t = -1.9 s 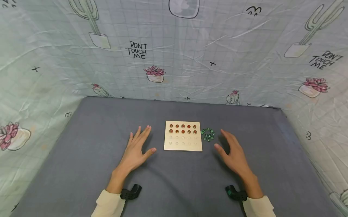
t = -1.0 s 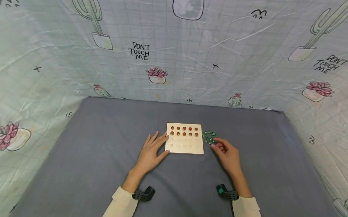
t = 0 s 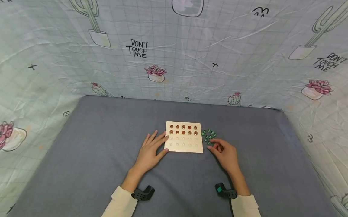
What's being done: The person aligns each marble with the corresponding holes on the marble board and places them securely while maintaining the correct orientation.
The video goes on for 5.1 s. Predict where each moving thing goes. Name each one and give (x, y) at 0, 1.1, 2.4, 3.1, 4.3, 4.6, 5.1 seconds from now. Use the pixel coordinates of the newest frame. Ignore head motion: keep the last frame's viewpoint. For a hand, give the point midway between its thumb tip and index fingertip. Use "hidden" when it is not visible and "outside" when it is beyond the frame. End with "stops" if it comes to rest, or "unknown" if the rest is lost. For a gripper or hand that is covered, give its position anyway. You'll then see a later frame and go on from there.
green glass marble: (209, 143) (208, 145) (180, 141) (172, 137) stops
right hand: (208, 145) (206, 146) (178, 142) (170, 137) stops

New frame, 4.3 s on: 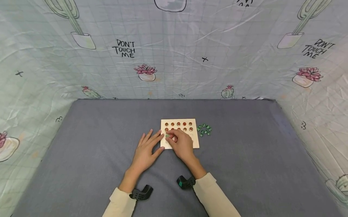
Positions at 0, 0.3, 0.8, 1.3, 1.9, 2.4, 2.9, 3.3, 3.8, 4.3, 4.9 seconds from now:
right hand: (165, 136) (165, 136) (166, 137) (182, 133) (200, 132) (203, 134) (200, 137) stops

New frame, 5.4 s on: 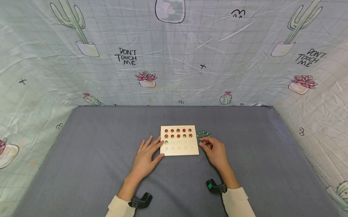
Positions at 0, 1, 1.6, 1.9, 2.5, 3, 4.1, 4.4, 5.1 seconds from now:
green glass marble: (201, 142) (196, 139) (185, 140) (178, 141) (174, 142) stops
right hand: (199, 143) (194, 140) (183, 141) (175, 141) (172, 142) (171, 143) (171, 141) (173, 140) (189, 135)

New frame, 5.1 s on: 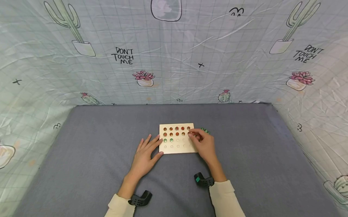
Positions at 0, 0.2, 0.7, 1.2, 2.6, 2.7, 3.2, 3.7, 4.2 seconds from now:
green glass marble: (197, 134) (197, 134) (197, 134) (197, 134) (197, 134) (197, 134) (191, 134) (187, 135) (183, 136)
right hand: (188, 134) (192, 133) (196, 133) (195, 134) (195, 134) (195, 134) (189, 134) (184, 135) (181, 136)

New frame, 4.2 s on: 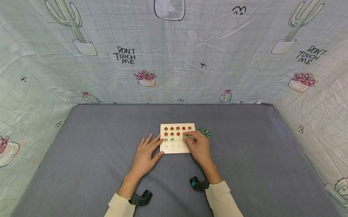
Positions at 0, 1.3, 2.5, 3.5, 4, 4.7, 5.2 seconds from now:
green glass marble: (184, 136) (179, 141) stops
right hand: (182, 137) (177, 141) (179, 139) (194, 134) (200, 133) (199, 137) (199, 138)

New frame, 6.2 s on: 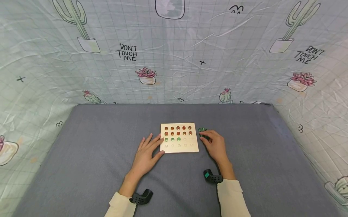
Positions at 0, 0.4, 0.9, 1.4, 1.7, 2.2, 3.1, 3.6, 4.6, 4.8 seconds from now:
green glass marble: (201, 136) (201, 134) (196, 133) (192, 134) (189, 135) (188, 137) (186, 138) stops
right hand: (199, 136) (199, 134) (194, 134) (190, 135) (188, 136) (186, 138) stops

